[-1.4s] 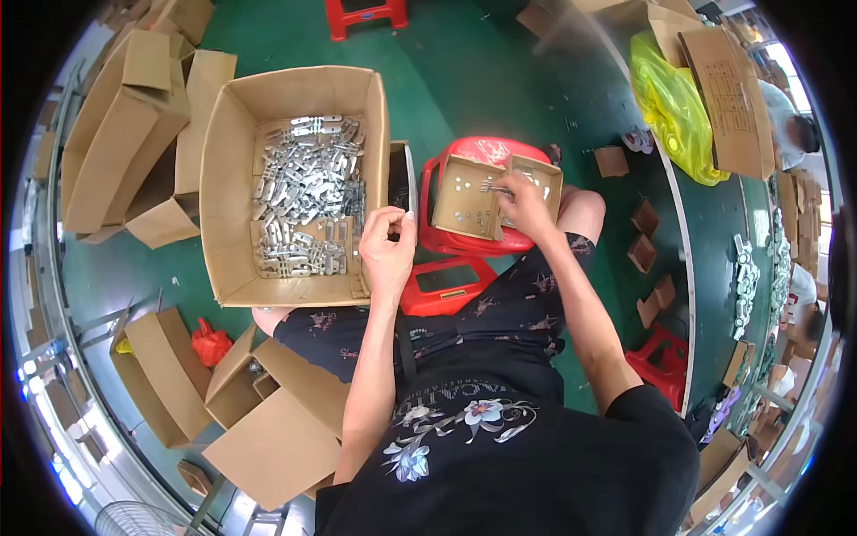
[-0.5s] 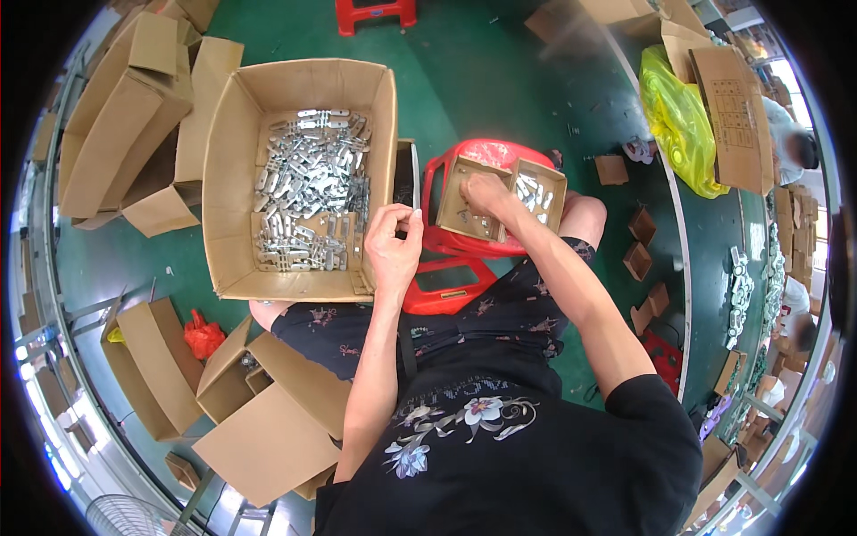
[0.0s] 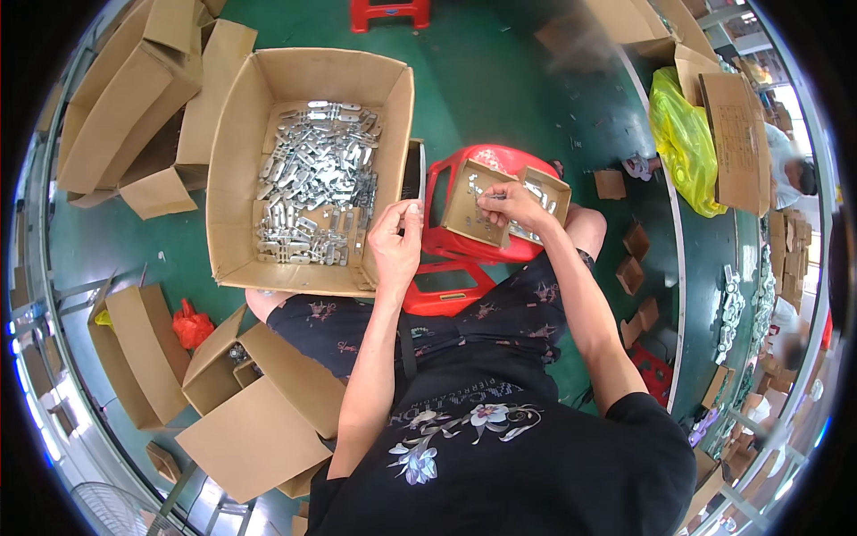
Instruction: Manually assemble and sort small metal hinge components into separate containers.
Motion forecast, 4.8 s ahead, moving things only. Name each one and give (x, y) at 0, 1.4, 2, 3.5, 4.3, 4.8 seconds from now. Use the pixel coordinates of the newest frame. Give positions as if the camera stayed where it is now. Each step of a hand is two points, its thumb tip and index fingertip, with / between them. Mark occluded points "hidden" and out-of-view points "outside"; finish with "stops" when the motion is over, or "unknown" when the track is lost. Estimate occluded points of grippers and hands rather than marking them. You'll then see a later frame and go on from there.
silver sprue with hinge parts: hidden (351, 186) (390, 157) (454, 181) (439, 185) (439, 190)
left hand: (416, 207)/(419, 202) (433, 218)/(429, 209) (428, 209)/(427, 202) (412, 214)/(416, 210) (399, 204)/(401, 202) (410, 209)/(407, 203)
right hand: (480, 201)/(482, 208) (360, 187)/(349, 182) (422, 170)/(423, 160) (442, 200)/(444, 198) (435, 211)/(435, 205) (426, 199)/(428, 193)

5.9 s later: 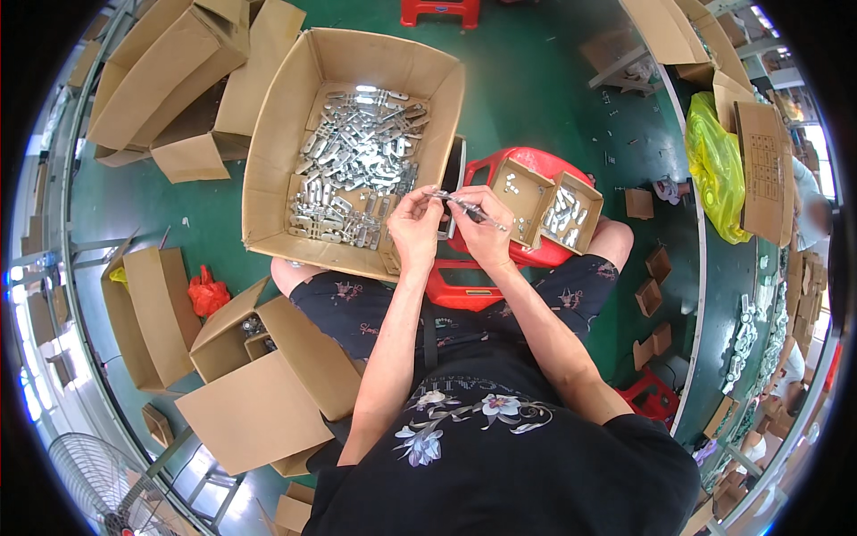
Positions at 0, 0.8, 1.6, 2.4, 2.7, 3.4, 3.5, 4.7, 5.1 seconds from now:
silver sprue with hinge parts: (467, 208) (487, 171) (484, 202) (474, 212) (474, 217) stops
left hand: (437, 197)/(435, 187) (445, 199)/(453, 202) (454, 201)/(451, 178) (458, 207)/(462, 196) (453, 213)/(458, 207) (442, 202)/(447, 196) (448, 202)/(451, 197) (455, 205)/(456, 198) (448, 200)/(451, 195)
right hand: (455, 204)/(459, 196) (481, 190)/(482, 181) (504, 207)/(499, 202) (475, 217)/(481, 211) (474, 224)/(479, 217) stops

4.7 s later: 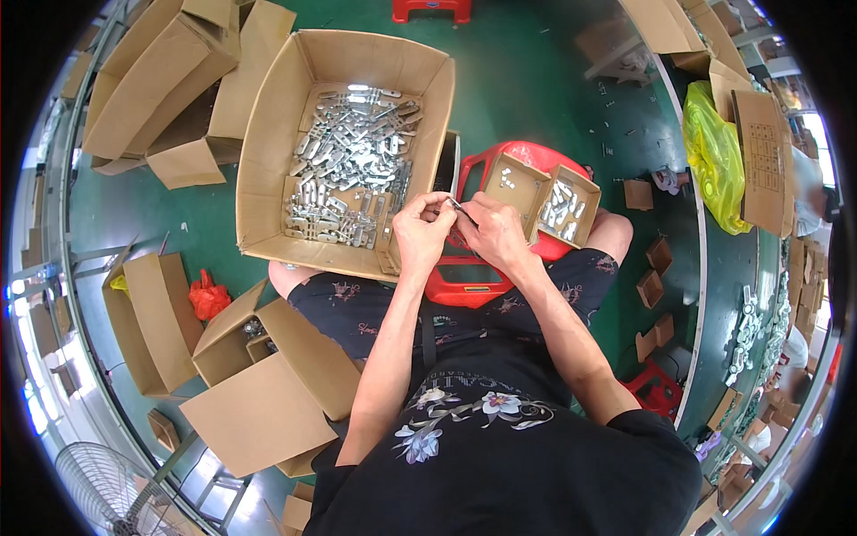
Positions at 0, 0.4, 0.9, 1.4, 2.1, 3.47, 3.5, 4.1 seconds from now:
silver sprue with hinge parts: (462, 214) (467, 218) (527, 214) (521, 202) (504, 202) (524, 203) (524, 204) (569, 206)
right hand: (462, 214)/(467, 215) (468, 217)/(471, 214) (524, 202)/(527, 197) (519, 189)/(525, 184) (501, 193)/(504, 188) (522, 194)/(514, 190) (525, 194)/(517, 188) (583, 186)/(583, 180)

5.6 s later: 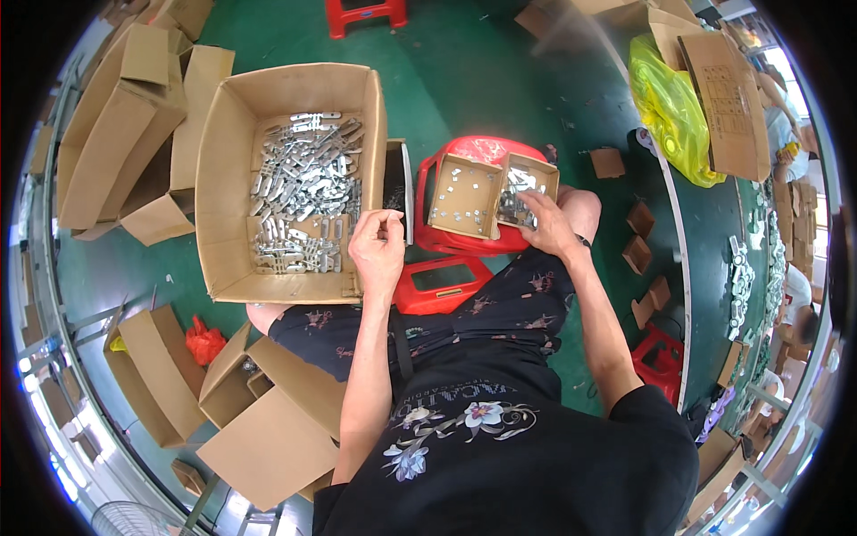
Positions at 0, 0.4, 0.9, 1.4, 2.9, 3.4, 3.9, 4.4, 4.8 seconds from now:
silver sprue with hinge parts: (520, 205) (517, 201) (516, 201) (529, 195) (526, 186) (520, 189) (529, 188) (529, 187) (519, 184)
right hand: (533, 221)/(522, 196) (522, 213)/(516, 186) (526, 207)/(517, 188) (537, 185)/(531, 172) (527, 178)/(522, 169) (526, 180)/(518, 174) (530, 191)/(531, 164) (528, 188)/(534, 178) (523, 178)/(521, 172)

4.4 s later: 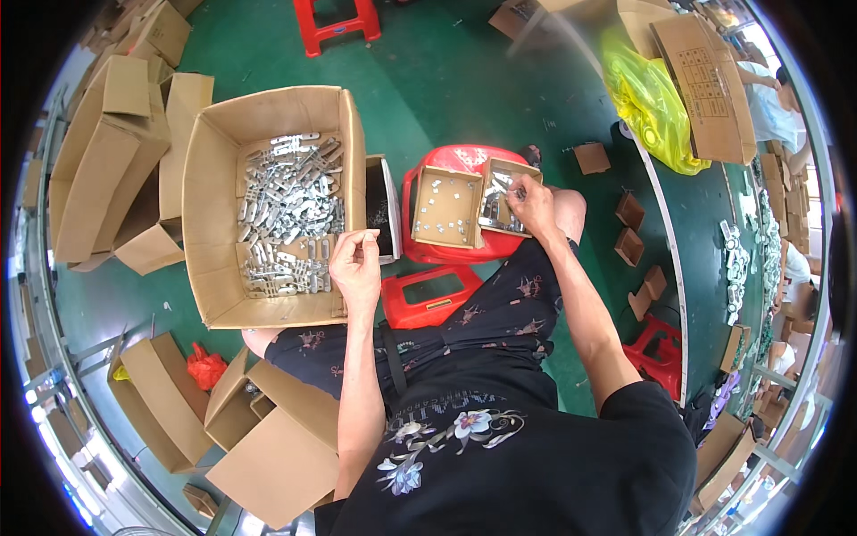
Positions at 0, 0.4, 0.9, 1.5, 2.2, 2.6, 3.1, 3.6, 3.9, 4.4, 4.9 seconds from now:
silver sprue with hinge parts: (510, 192) (499, 191) (390, 208) hidden hidden hidden hidden hidden hidden hidden hidden
silver sprue with hinge parts: hidden hidden hidden hidden hidden (290, 217) (284, 228) (291, 196) (342, 199) (396, 207) (395, 221)
left hand: (371, 234)/(375, 231) (371, 234)/(373, 224) (388, 232)/(390, 222) (381, 234)/(381, 226) (384, 232)/(382, 229) (406, 242)/(398, 236) (416, 240)/(408, 236) (404, 234)/(403, 227) (385, 231)/(385, 217) (372, 230)/(376, 223) (367, 234)/(373, 225)
right hand: (509, 193)/(515, 183) (503, 184)/(500, 178) (385, 213)/(388, 187) (383, 224)/(384, 210) (355, 157)/(349, 152) (302, 212)/(293, 208) (289, 217)/(283, 216) (305, 167)/(302, 166) (368, 173)/(363, 175) (424, 191)/(419, 189) (417, 218)/(413, 211)

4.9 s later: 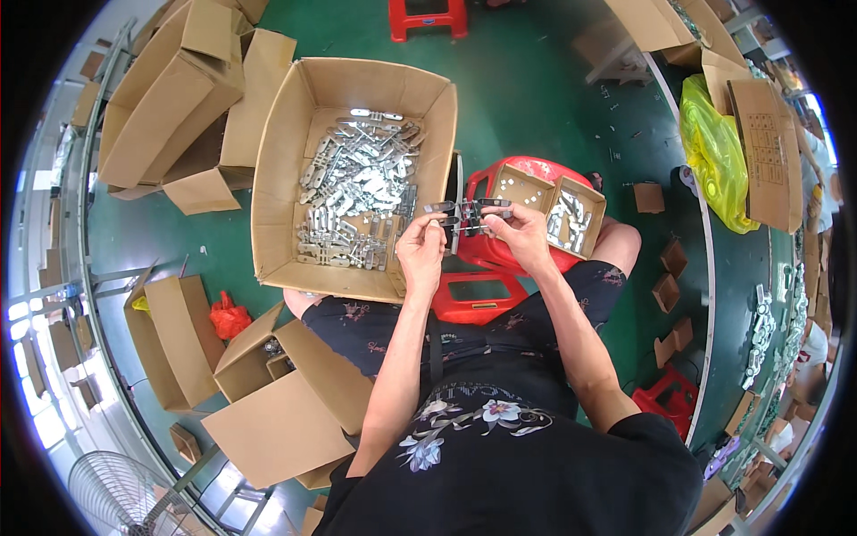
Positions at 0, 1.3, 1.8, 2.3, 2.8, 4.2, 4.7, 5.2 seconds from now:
silver sprue with hinge parts: (466, 216) (465, 221) (467, 227) (466, 221) (491, 214) (474, 243) (476, 239) (489, 228)
right hand: (488, 217)/(485, 210) (487, 226)/(483, 217) (484, 232)/(482, 224) (486, 229)/(484, 221) (511, 227)/(513, 218) (493, 250)/(493, 242) (492, 248)/(493, 240) (513, 230)/(511, 228)

